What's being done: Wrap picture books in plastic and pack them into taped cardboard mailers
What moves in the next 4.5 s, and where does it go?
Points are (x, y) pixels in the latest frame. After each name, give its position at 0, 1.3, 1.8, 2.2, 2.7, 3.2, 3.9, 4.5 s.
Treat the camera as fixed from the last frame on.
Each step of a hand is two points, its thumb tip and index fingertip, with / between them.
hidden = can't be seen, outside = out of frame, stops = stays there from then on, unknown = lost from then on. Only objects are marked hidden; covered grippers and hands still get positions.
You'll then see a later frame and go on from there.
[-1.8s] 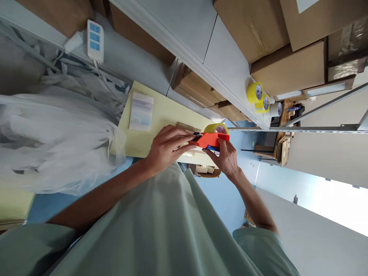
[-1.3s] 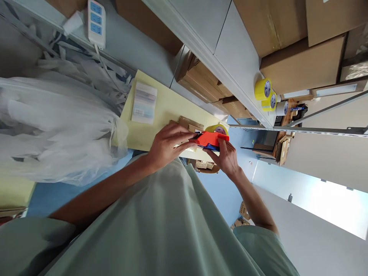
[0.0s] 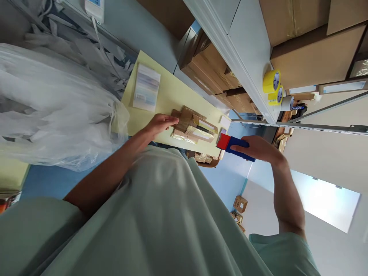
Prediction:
orange and blue tape dispenser: (232, 146) (218, 136) (216, 138) (220, 139) (222, 139) (214, 134) (208, 132) (226, 135)
small cardboard box with white label: (194, 127) (192, 127) (194, 127) (195, 128) (198, 129) (200, 128) (204, 127) (205, 128)
left hand: (186, 122)/(181, 124) (183, 125)/(181, 123) (192, 133)/(197, 123) (188, 130)/(193, 121) (188, 131)/(190, 121) (189, 129)/(186, 121) (205, 126)/(191, 112) (206, 125)/(192, 112)
right hand: (226, 146)/(241, 152) (213, 135)/(227, 140) (213, 138)/(225, 141) (216, 138)/(229, 143) (221, 139)/(230, 143) (219, 134)/(222, 136) (216, 132)/(217, 131) (232, 135)/(233, 137)

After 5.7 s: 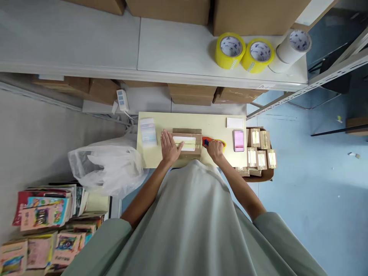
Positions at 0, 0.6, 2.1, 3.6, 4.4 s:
orange and blue tape dispenser: hidden (200, 86) (178, 51) stops
small cardboard box with white label: (187, 143) (165, 150) (186, 144) (191, 128) (192, 139)
left hand: (183, 140)/(169, 131) (188, 109)/(173, 76) (175, 143)/(167, 136) (171, 143)/(174, 141) (174, 140)/(175, 132)

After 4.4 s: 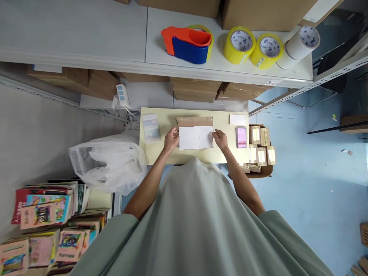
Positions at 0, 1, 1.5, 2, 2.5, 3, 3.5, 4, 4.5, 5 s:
small cardboard box with white label: (195, 135) (194, 130) (197, 132) (197, 131) (190, 129) (188, 127) (192, 123) (209, 121) stops
plastic-wrapped picture books: (151, 128) (151, 128) (151, 128) (151, 128) (151, 127) (151, 128) (158, 119) (204, 120) (214, 125) (203, 126)
left hand: (178, 136)/(178, 128) (173, 136)/(173, 122) (181, 144)/(175, 131) (184, 145)/(178, 130) (155, 135)/(150, 132) (152, 134)/(147, 133) (153, 127)/(150, 127) (194, 130)/(188, 128) (204, 141)/(197, 117) (193, 133)/(192, 121)
right hand: (211, 131)/(213, 130) (212, 131)/(209, 127) (213, 140)/(216, 134) (215, 142)/(215, 134) (211, 136)/(214, 132) (210, 141)/(214, 139) (199, 131)/(200, 128) (206, 129)/(204, 128) (214, 136)/(210, 133) (212, 133)/(222, 109)

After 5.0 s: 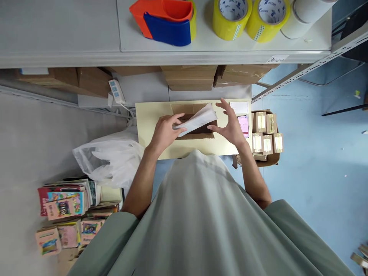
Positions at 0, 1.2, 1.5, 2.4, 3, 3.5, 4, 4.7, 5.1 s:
small cardboard box with white label: (194, 125) (193, 124) (192, 124) (192, 119) (192, 126) (194, 130) stops
plastic-wrapped picture books: (195, 120) (193, 130) (189, 123) (189, 123) hidden hidden hidden hidden hidden
left hand: (186, 128)/(185, 114) (185, 125)/(190, 118) (172, 123)/(166, 112) (187, 126)/(171, 106) (183, 129)/(178, 119) (180, 131)/(179, 127) (180, 134)/(179, 133) stops
right hand: (206, 127)/(216, 98) (205, 123)/(201, 126) (215, 121)/(213, 117) (209, 124)/(210, 119) (207, 124)/(209, 117) (210, 129)/(211, 125) (209, 132)/(212, 132) (209, 131)/(212, 130) (208, 131)/(210, 132)

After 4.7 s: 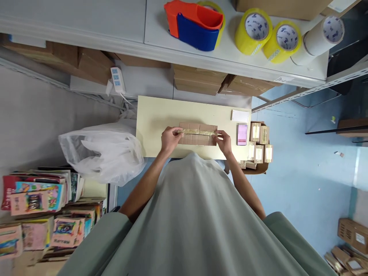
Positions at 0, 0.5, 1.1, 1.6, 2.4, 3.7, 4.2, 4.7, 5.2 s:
orange and blue tape dispenser: (195, 25) (195, 25) (195, 25) (193, 27) (185, 123) (179, 138) (174, 134) (174, 133) (176, 139)
small cardboard box with white label: (198, 134) (198, 134) (196, 135) (196, 135) (196, 135) (196, 135) (189, 134) (190, 133) (185, 137)
left hand: (183, 133)/(182, 130) (182, 133)/(182, 132) (180, 84)/(185, 79) (153, 76)/(160, 64) (135, 127)/(136, 116) (171, 133)/(174, 135) (180, 135)/(182, 130) (181, 138)/(182, 132) (185, 143)/(186, 129)
right hand: (212, 134)/(215, 134) (211, 135)/(213, 136) (202, 66)/(207, 59) (180, 37)/(195, 28) (179, 135)/(188, 125) (174, 144)/(194, 145) (171, 138)/(185, 139) (170, 137)/(184, 137) (171, 142)/(186, 140)

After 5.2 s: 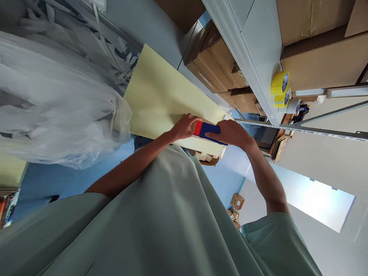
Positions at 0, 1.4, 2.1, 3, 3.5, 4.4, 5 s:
orange and blue tape dispenser: (209, 132) (208, 133) (235, 142) (216, 138) (221, 134) (204, 142) (202, 145)
small cardboard box with white label: (192, 126) (201, 130) (202, 129) (202, 129) (202, 129) (195, 115) (199, 120)
left hand: (196, 134)/(201, 121) (191, 122)/(184, 121) (192, 120)/(179, 122) (192, 119)/(181, 122) (194, 119)/(182, 122) (182, 119)/(175, 111) (194, 123)/(189, 106)
right hand: (205, 134)/(218, 136) (208, 134)/(208, 131) (233, 144)/(235, 147) (212, 140)/(211, 139) (222, 132)/(215, 136) (199, 145)/(201, 145) (198, 148)/(202, 146)

